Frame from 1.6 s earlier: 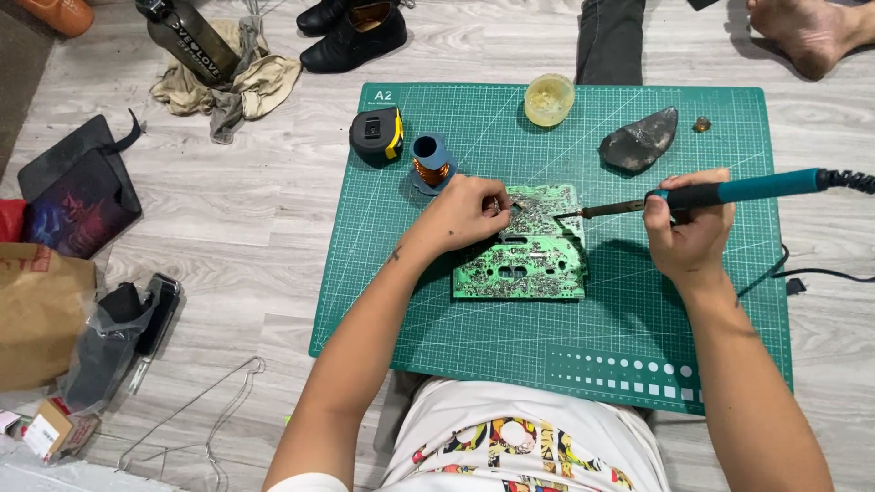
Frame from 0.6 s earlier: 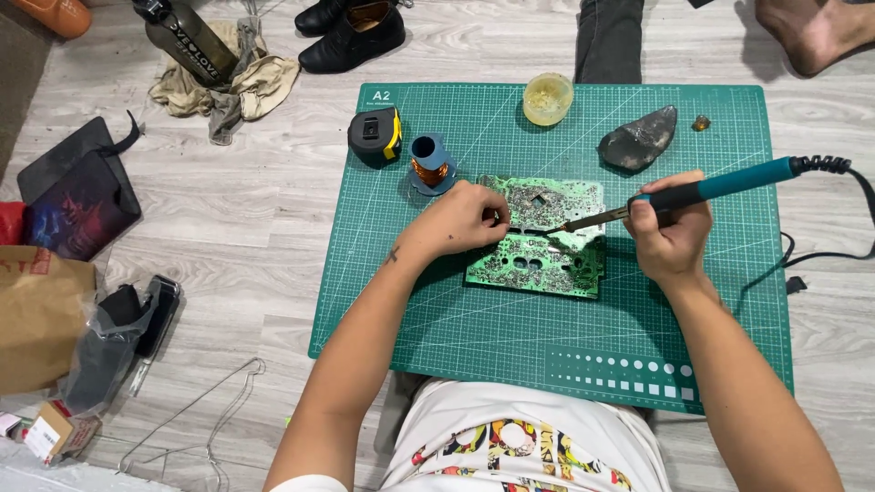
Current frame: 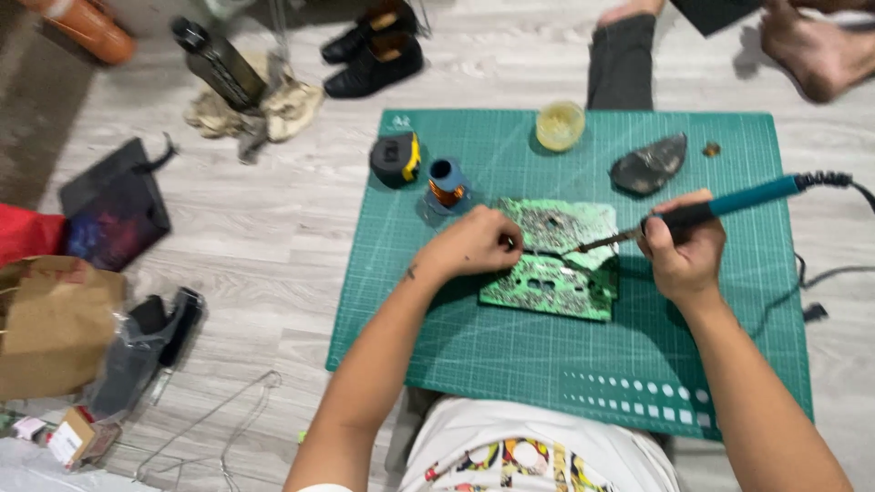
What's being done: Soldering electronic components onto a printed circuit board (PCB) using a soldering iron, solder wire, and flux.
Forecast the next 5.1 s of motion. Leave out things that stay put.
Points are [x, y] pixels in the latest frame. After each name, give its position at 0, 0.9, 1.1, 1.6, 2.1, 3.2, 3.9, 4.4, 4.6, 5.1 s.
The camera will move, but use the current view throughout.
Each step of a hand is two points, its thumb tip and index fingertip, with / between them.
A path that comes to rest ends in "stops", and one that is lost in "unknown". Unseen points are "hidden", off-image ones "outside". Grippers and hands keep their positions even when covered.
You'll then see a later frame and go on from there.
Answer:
left hand: [512, 254]/[514, 253] [521, 250]/[525, 248] [519, 252]/[525, 249] [521, 248]/[526, 244] [521, 247]/[527, 244] [519, 241]/[522, 237] stops
right hand: [652, 225]/[666, 215] [644, 221]/[644, 219] [646, 219]/[645, 220] [646, 217]/[642, 225] [645, 219]/[643, 223] [640, 210]/[638, 213] stops

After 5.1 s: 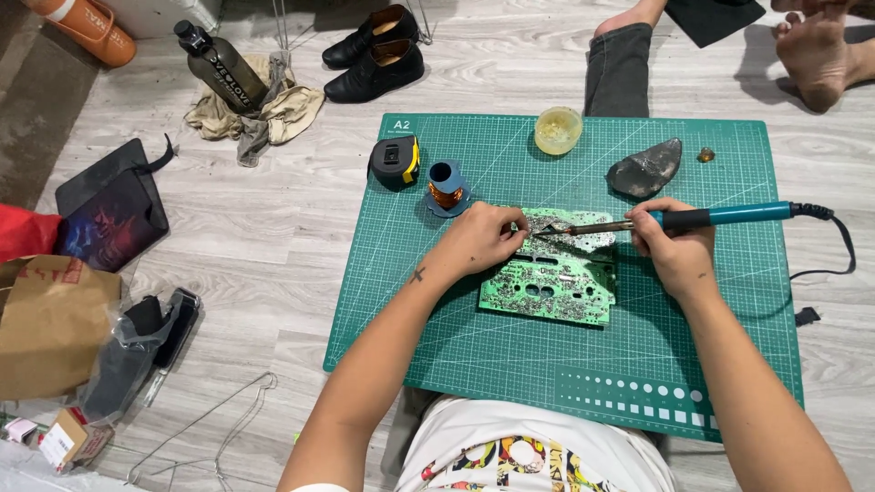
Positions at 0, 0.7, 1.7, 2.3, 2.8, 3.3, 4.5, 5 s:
left hand: [517, 236]/[522, 231] [520, 238]/[523, 234] [527, 230]/[530, 226] [526, 229]/[527, 226] [528, 228]/[527, 225] stops

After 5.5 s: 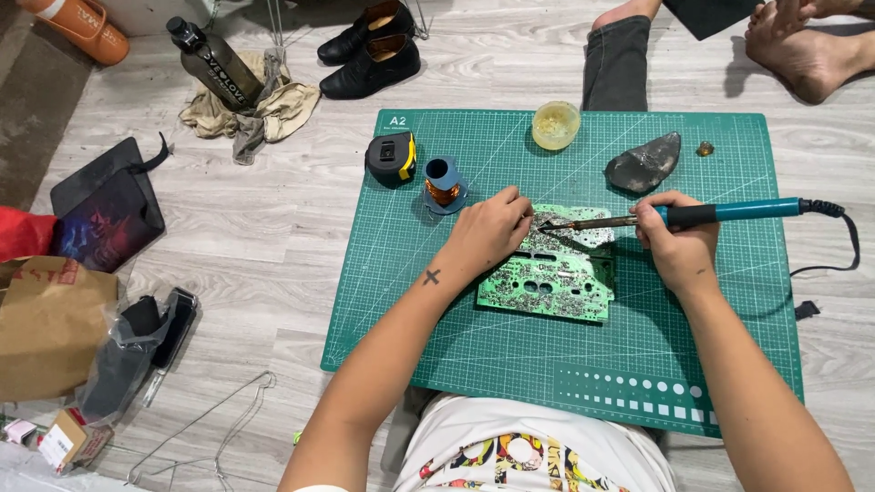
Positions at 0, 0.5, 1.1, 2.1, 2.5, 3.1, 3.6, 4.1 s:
left hand: [524, 217]/[521, 214] [524, 216]/[520, 214] [525, 218]/[522, 216] [526, 224]/[524, 219] [527, 222]/[526, 217] [517, 220]/[512, 211] [487, 211]/[506, 227] [525, 212]/[504, 235]
right hand: [640, 207]/[638, 210] [639, 208]/[637, 208] [638, 209]/[638, 210] [641, 206]/[639, 208] [636, 206]/[636, 207] [634, 208]/[634, 207] [634, 207]/[635, 207] [641, 201]/[637, 235]

